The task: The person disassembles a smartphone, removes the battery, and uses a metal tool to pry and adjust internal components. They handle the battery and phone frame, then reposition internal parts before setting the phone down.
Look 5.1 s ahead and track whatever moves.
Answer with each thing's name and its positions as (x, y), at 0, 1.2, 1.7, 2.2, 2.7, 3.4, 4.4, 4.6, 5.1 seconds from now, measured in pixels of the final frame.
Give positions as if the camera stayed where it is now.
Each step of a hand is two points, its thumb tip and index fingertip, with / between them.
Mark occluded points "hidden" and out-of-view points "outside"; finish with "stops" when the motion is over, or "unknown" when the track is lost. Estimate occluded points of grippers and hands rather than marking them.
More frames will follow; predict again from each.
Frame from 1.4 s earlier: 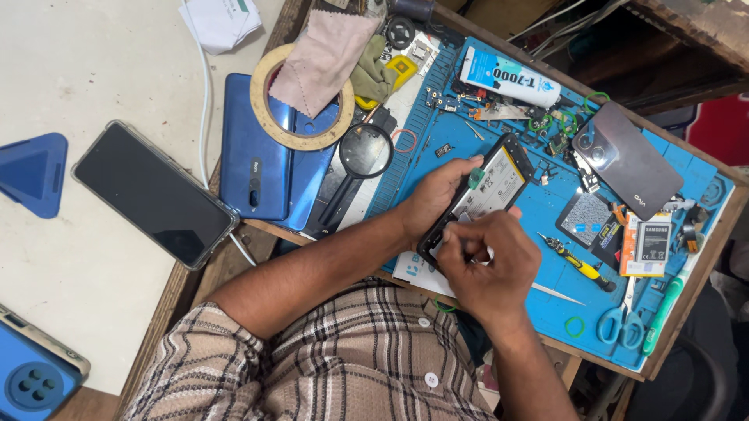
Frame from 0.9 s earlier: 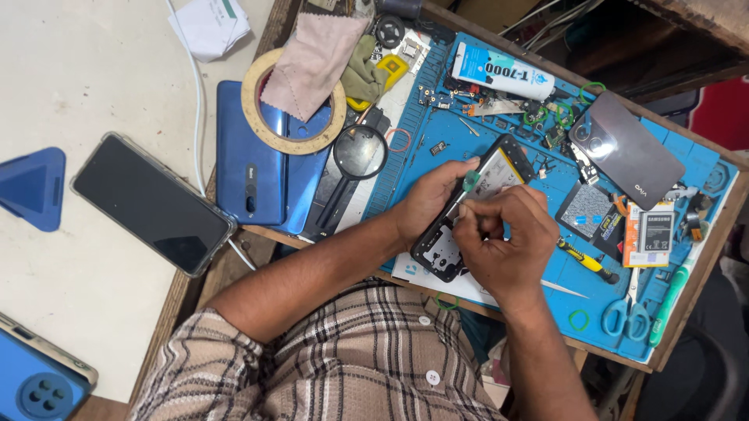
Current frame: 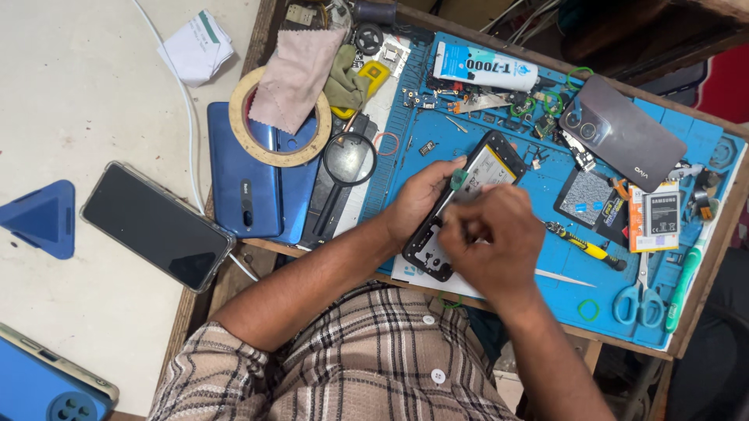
opened black smartphone with exposed battery: (465, 205) (466, 206) (465, 205) (463, 204) (464, 205) (464, 212) (464, 220) (469, 218) (466, 224)
left hand: (458, 159)/(493, 184) (457, 162)/(490, 191) (452, 162)/(491, 183) (452, 160)/(488, 183) (452, 161)/(488, 187) (457, 163)/(496, 210) (467, 175)/(513, 173) (468, 174)/(518, 174) (469, 170)/(524, 186)
right hand: (448, 211)/(460, 216) (451, 219)/(460, 217) (438, 237)/(445, 238) (440, 227)/(450, 231) (449, 219)/(456, 223) (475, 192)/(483, 192) (525, 170)/(533, 175) (524, 180)/(533, 175) (521, 170)/(529, 166)

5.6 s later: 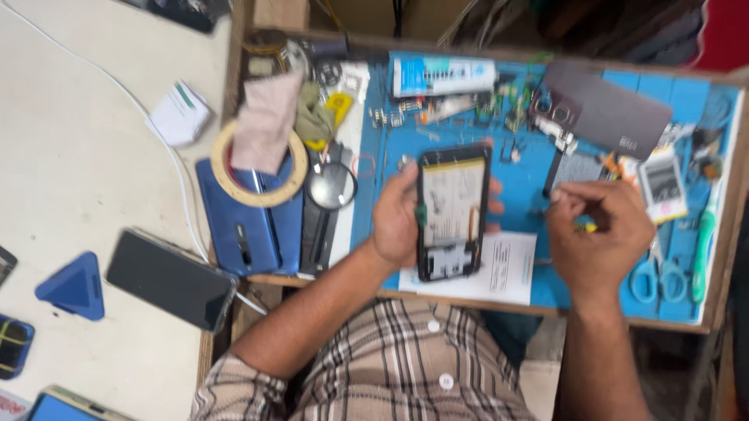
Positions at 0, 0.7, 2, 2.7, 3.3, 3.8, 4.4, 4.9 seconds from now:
opened black smartphone with exposed battery: (452, 214) (453, 219) (453, 235) (452, 240) (450, 238) (485, 226) (483, 279) (469, 255)
small thin metal pry tool: hidden hidden hidden hidden (510, 263) hidden hidden (513, 220)
left hand: (407, 152)/(484, 145) (398, 164)/(483, 165) (404, 182)/(483, 176) (394, 175)/(478, 173) (379, 176)/(466, 169) (393, 181)/(489, 171) (484, 217)/(538, 263) (464, 202)/(505, 186)
right hand: (563, 185)/(567, 183) (543, 205)/(551, 200) (453, 193)/(464, 204) (514, 179)/(524, 184) (523, 257)/(527, 255) (574, 239)/(578, 237) (562, 210)/(570, 205) (519, 226)/(525, 221)

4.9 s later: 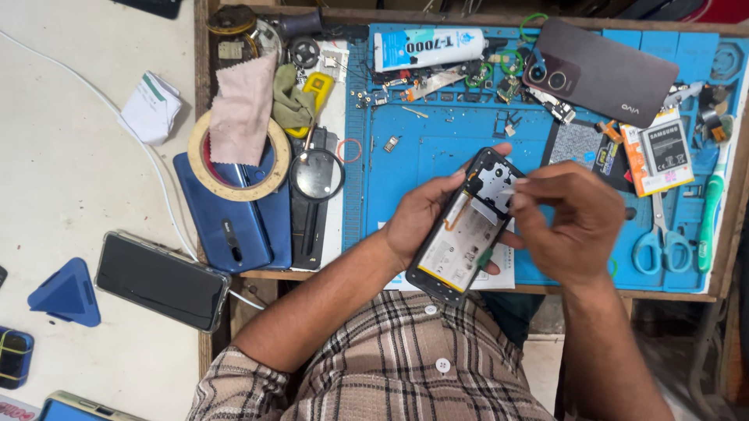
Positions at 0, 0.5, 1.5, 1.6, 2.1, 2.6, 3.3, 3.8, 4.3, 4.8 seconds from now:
opened black smartphone with exposed battery: (466, 227) (457, 225) (453, 230) (454, 233) (455, 232) (456, 234) (453, 229) (450, 232) (449, 229) (459, 236)
small thin metal pry tool: (510, 187) (463, 189) hidden hidden hidden hidden hidden hidden hidden hidden
left hand: (458, 172)/(501, 152) (455, 168)/(502, 156) (453, 170)/(497, 172) (452, 174)/(498, 172) (453, 176)/(499, 173) (460, 170)/(505, 189) (461, 171)/(512, 178) (458, 170)/(511, 166) (455, 169)/(501, 168) (455, 179)/(499, 185)
right hand: (517, 193)/(523, 187) (471, 195)/(474, 186) (462, 207)/(478, 213) (470, 200)/(481, 205) (480, 184)/(495, 189) (488, 171)/(500, 178) (468, 188)/(484, 199) (452, 213)/(464, 213) (447, 229)/(454, 226) (501, 168)/(508, 170)

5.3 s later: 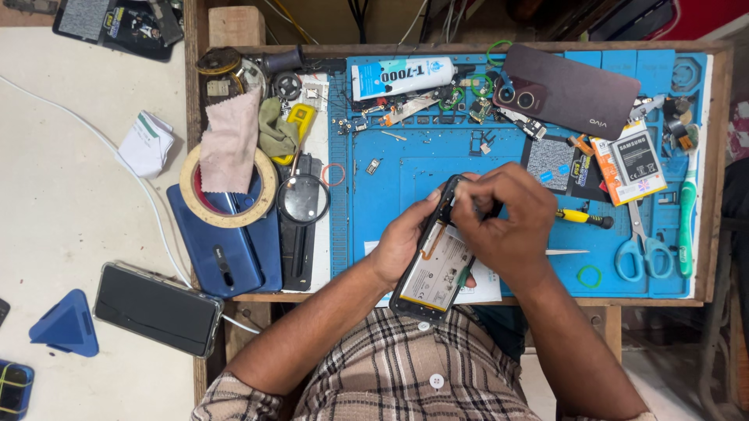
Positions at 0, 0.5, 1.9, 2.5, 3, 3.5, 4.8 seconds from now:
opened black smartphone with exposed battery: (442, 249) (447, 248) (448, 232) (444, 231) (446, 230) (450, 231) (441, 232)
left hand: (432, 196)/(474, 192) (426, 200)/(470, 173) (398, 183)/(451, 184) (393, 179)/(467, 173) (395, 180)/(465, 174) (400, 178)/(455, 190) (382, 179)/(462, 170)
right hand: (458, 187)/(468, 189) (476, 185)/(483, 183) (431, 186)/(440, 188) (423, 184)/(433, 192) (420, 191)/(430, 201) (410, 200)/(421, 202) (401, 211)/(404, 209)

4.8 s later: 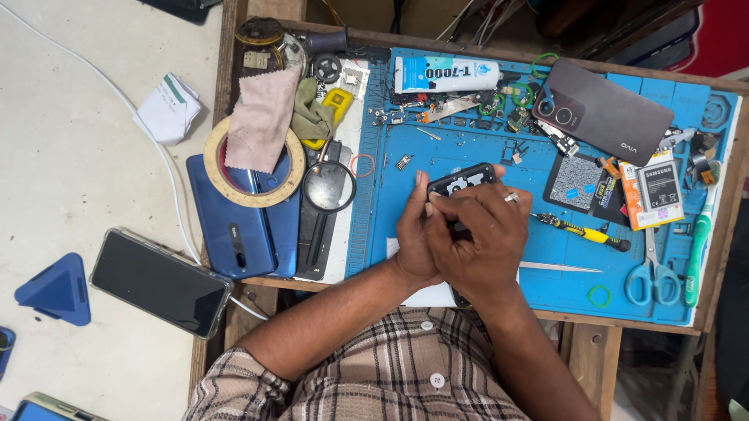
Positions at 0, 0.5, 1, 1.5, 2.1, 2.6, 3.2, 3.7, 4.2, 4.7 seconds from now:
opened black smartphone with exposed battery: (468, 234) (474, 239) (476, 238) (477, 238) (471, 243) (469, 241) (469, 240) (471, 237) (493, 220) (503, 262)
left hand: (415, 173)/(497, 175) (424, 173)/(455, 208) (428, 175)/(465, 174) (429, 173)/(476, 190) (435, 166)/(509, 186) (430, 164)/(507, 184) (425, 160)/(510, 179) (429, 163)/(506, 172) (400, 164)/(501, 154) (503, 217)/(543, 243)
right hand: (434, 207)/(439, 206) (455, 198)/(462, 190) (450, 205)/(452, 197) (457, 192)/(466, 182) (563, 201)/(562, 199) (535, 249)/(527, 232) (560, 237)/(564, 222) (536, 233)/(540, 229) (567, 232)/(571, 229) (587, 205)/(586, 203)

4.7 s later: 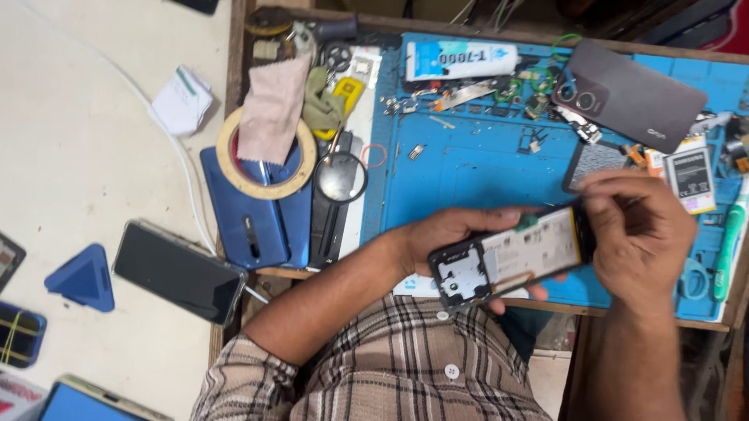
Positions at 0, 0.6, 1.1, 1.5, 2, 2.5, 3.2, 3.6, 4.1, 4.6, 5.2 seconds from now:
opened black smartphone with exposed battery: (513, 254) (493, 213) (495, 210) (489, 204) (493, 210) (490, 206) (487, 206) (492, 205) (494, 206) (487, 211) (486, 194)
left hand: (513, 208)/(555, 234) (475, 169)/(516, 202) (475, 167)/(516, 192) (474, 166)/(525, 174) (476, 172)/(512, 157) (474, 169)/(507, 146) (471, 165)/(509, 149) (476, 166)/(513, 156) (478, 169)/(518, 163) (467, 167)/(508, 191) (463, 154)/(519, 163)
right hand: (602, 195)/(601, 193) (469, 225)/(471, 215) (466, 224)/(471, 219) (448, 241)/(452, 240) (472, 213)/(480, 216) (453, 230)/(462, 237) (433, 262)/(433, 258) (444, 250)/(446, 247) (444, 255)/(440, 251) (485, 232)/(491, 222) (430, 259)/(434, 248)

